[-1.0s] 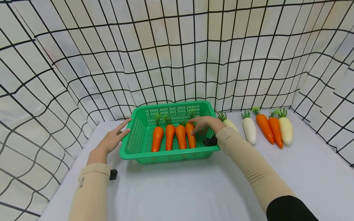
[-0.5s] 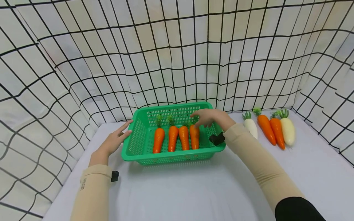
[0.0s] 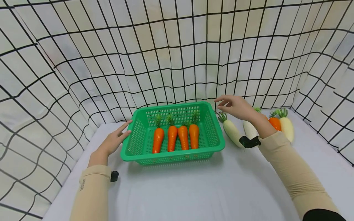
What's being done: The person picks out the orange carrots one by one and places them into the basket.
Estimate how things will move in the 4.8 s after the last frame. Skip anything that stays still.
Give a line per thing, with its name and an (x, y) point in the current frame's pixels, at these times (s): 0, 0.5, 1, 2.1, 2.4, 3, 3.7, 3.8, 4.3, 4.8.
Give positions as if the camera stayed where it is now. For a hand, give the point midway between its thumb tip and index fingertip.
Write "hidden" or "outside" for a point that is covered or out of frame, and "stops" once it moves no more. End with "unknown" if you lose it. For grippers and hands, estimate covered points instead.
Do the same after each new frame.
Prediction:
orange carrot: (266, 129) (266, 129) (265, 128) (263, 131) (264, 130) (266, 120) (245, 112) (243, 111) (225, 107) (211, 108)
right hand: (209, 105) (241, 107) (255, 116) (252, 122) (252, 121) (257, 109) (239, 99) (236, 98) (217, 94) (203, 96)

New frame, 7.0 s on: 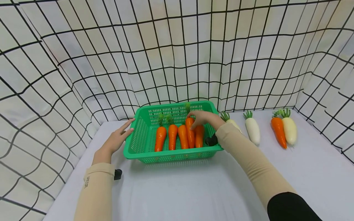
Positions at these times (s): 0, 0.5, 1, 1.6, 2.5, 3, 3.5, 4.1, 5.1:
orange carrot: (279, 131) (279, 131) (279, 131) (279, 131) (279, 131) (281, 133) (272, 131) (271, 129) (250, 115)
right hand: (182, 123) (183, 127) (189, 115) (216, 112) (265, 117) (268, 122) (260, 124) (260, 120) (241, 105)

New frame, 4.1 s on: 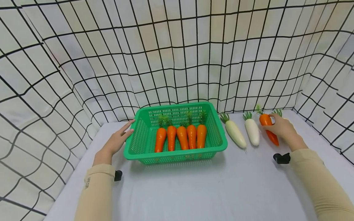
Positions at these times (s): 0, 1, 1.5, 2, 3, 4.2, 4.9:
orange carrot: (269, 128) (250, 114) (225, 108) (200, 109) (171, 121) (166, 128) (162, 138)
right hand: (260, 121) (240, 106) (214, 100) (189, 97) (159, 111) (159, 118) (158, 130)

